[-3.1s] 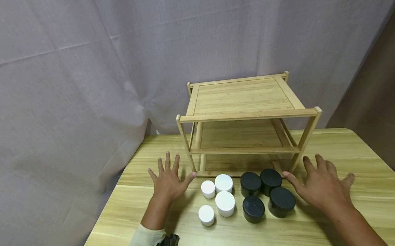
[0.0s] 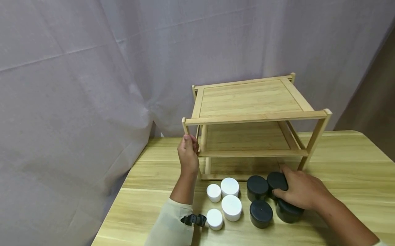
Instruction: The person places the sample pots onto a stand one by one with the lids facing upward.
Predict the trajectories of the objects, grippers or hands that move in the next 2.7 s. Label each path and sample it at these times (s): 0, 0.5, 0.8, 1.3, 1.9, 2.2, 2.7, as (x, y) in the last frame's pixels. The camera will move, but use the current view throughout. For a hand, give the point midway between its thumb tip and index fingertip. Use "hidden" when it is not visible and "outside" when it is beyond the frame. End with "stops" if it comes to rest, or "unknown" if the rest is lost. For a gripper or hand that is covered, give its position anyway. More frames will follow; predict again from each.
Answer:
large black lidded pot: (276, 184) (279, 181) (282, 178) (283, 173) (285, 165) (283, 163) (280, 149)
right hand: (281, 179) (284, 174) (288, 171) (287, 168) (291, 163) (288, 162) (291, 142)

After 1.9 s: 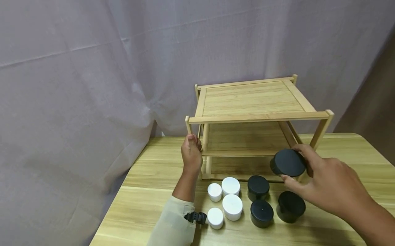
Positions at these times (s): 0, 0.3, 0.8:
large black lidded pot: (287, 165) (285, 163) (283, 149)
right hand: (293, 163) (289, 162) (293, 142)

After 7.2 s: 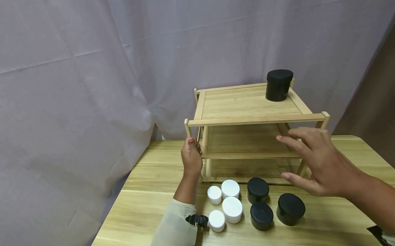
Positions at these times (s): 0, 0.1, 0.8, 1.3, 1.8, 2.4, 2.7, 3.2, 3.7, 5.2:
right hand: (287, 155) (286, 158) (300, 169) (295, 181) (294, 191) (292, 190) (290, 197) (292, 202) (293, 203) (294, 197)

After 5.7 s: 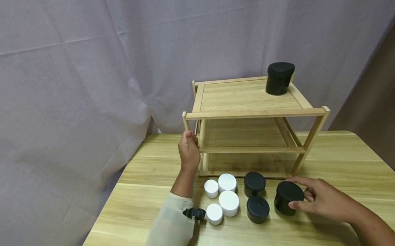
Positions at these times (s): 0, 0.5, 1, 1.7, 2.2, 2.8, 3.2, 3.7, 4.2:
large black lidded pot: (288, 198) (290, 196) (292, 191) (292, 187) (290, 186) (292, 178) (293, 170) (295, 165) (293, 152)
right hand: (291, 190) (291, 189) (293, 185) (292, 180) (289, 178) (291, 170) (293, 163) (297, 155) (297, 141)

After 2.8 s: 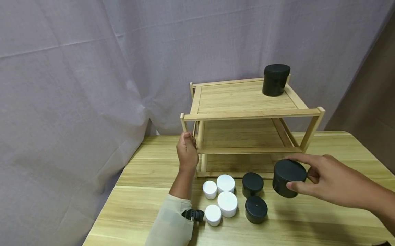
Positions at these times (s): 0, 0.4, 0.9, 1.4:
large black lidded pot: (289, 178) (289, 170) (291, 165) (289, 152)
right hand: (288, 170) (289, 163) (294, 155) (293, 142)

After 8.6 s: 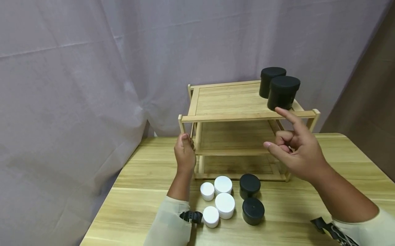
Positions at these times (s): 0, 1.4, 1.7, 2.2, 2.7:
right hand: (277, 129) (261, 171) (259, 175) (257, 177) (257, 180)

